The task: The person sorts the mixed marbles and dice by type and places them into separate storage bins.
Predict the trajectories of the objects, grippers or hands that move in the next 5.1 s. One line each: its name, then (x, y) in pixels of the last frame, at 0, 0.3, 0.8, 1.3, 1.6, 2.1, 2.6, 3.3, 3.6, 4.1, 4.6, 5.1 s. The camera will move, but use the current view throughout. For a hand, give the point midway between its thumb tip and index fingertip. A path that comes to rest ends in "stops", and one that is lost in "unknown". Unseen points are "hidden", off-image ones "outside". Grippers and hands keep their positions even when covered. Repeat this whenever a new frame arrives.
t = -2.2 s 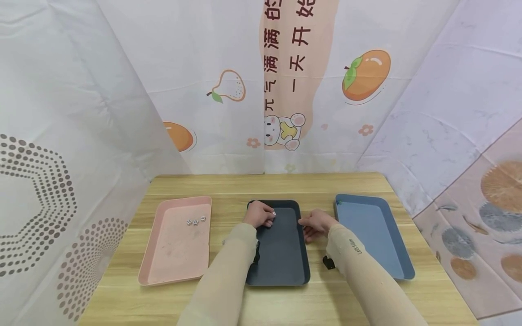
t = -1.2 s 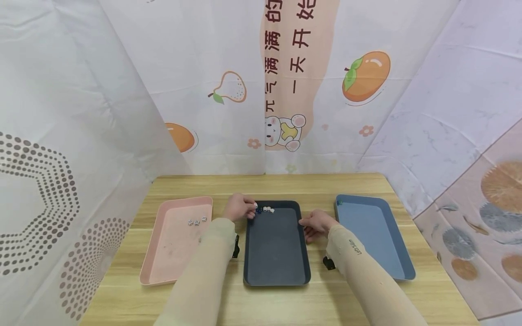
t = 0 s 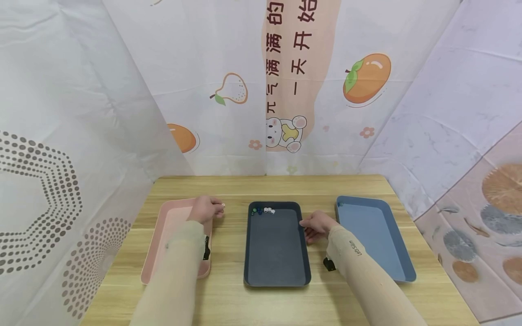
white die: (223, 205) (218, 207) (212, 207) (202, 211) (198, 213) (190, 220) (188, 223) (187, 225) hidden hidden hidden (187, 226)
left hand: (220, 207) (213, 211) (208, 208) (198, 214) (192, 218) (186, 227) (183, 231) (181, 230) (181, 217) (204, 201) (229, 206) (245, 224)

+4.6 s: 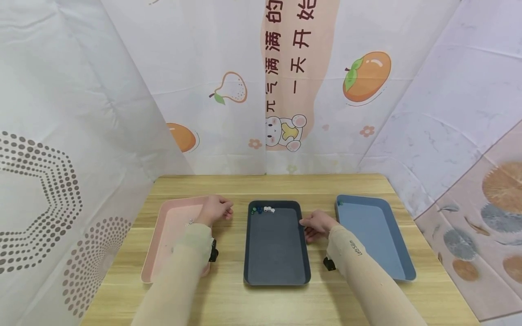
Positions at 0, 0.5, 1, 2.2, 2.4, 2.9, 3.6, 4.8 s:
left hand: (229, 205) (245, 223) (247, 228) stops
right hand: (300, 229) (299, 228) (299, 228) (300, 230) (301, 222) (291, 209) (269, 205) (262, 212)

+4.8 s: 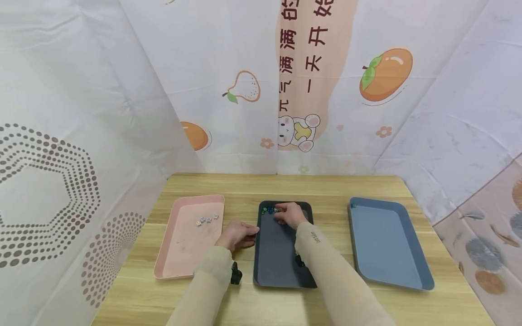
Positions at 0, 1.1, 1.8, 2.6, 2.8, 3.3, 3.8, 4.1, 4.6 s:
dark blue marble: (270, 211) (270, 211) (270, 211) (268, 214) (267, 216) (263, 221) (262, 224) (266, 220) (277, 211)
right hand: (273, 212) (272, 213) (270, 214) (265, 216) (264, 219) (259, 226) (260, 228) (263, 223) (276, 213)

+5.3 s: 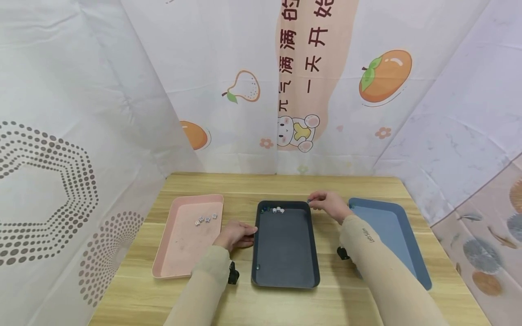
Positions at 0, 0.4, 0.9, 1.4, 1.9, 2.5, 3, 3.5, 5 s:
dark blue marble: (309, 201) (333, 203) (349, 205) (365, 213) (372, 222) (373, 224) (373, 225) (359, 209) (359, 209)
right hand: (308, 202) (332, 202) (348, 206) (365, 216) (374, 225) (375, 229) (376, 229) (377, 223) (282, 220)

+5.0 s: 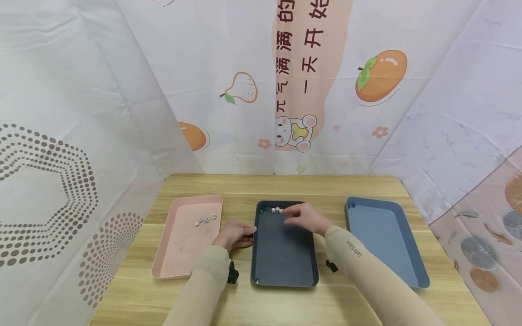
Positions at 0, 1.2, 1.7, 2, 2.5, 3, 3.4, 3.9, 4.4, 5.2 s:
right hand: (281, 220) (256, 258) (256, 265) (256, 267) (255, 271) (256, 277) (256, 278) (258, 281) stops

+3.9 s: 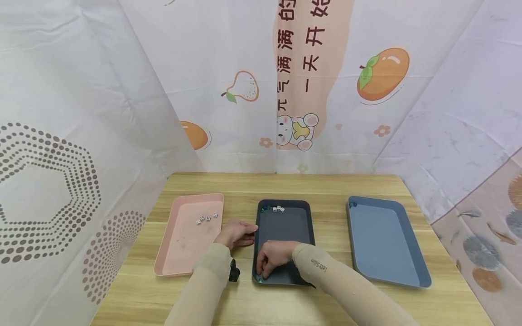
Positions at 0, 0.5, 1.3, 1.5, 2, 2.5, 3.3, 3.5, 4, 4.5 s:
green glass marble: (260, 279) (263, 280) (261, 277) (262, 272) (266, 256) (274, 242) (304, 221) (317, 216) (345, 213) (362, 216)
right hand: (259, 280) (261, 285) (260, 281) (260, 276) (267, 259) (274, 245) (304, 224) (317, 218) (345, 216) (363, 219)

